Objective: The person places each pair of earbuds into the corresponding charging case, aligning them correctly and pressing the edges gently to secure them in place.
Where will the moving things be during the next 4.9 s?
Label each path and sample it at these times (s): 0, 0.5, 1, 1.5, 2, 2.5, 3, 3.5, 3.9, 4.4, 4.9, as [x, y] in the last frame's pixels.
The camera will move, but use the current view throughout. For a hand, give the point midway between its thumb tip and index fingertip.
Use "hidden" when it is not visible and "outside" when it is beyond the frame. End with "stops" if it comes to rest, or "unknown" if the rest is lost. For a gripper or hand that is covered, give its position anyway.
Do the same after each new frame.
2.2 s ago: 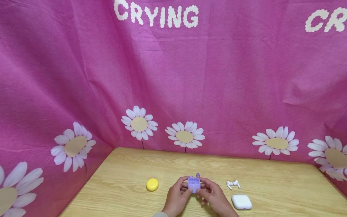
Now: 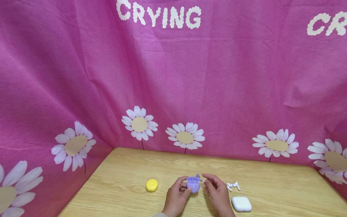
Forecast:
right hand: [205, 175] [203, 173] [201, 173] [199, 171] [199, 173] [199, 174] [200, 175] stops

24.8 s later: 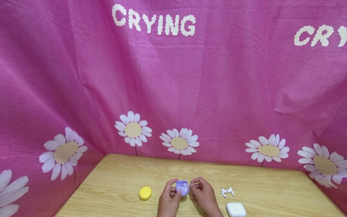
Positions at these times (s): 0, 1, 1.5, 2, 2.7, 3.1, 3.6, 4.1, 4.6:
right hand: [191, 181] [191, 181] [192, 178] [194, 174] [192, 174] [192, 175] [191, 175] stops

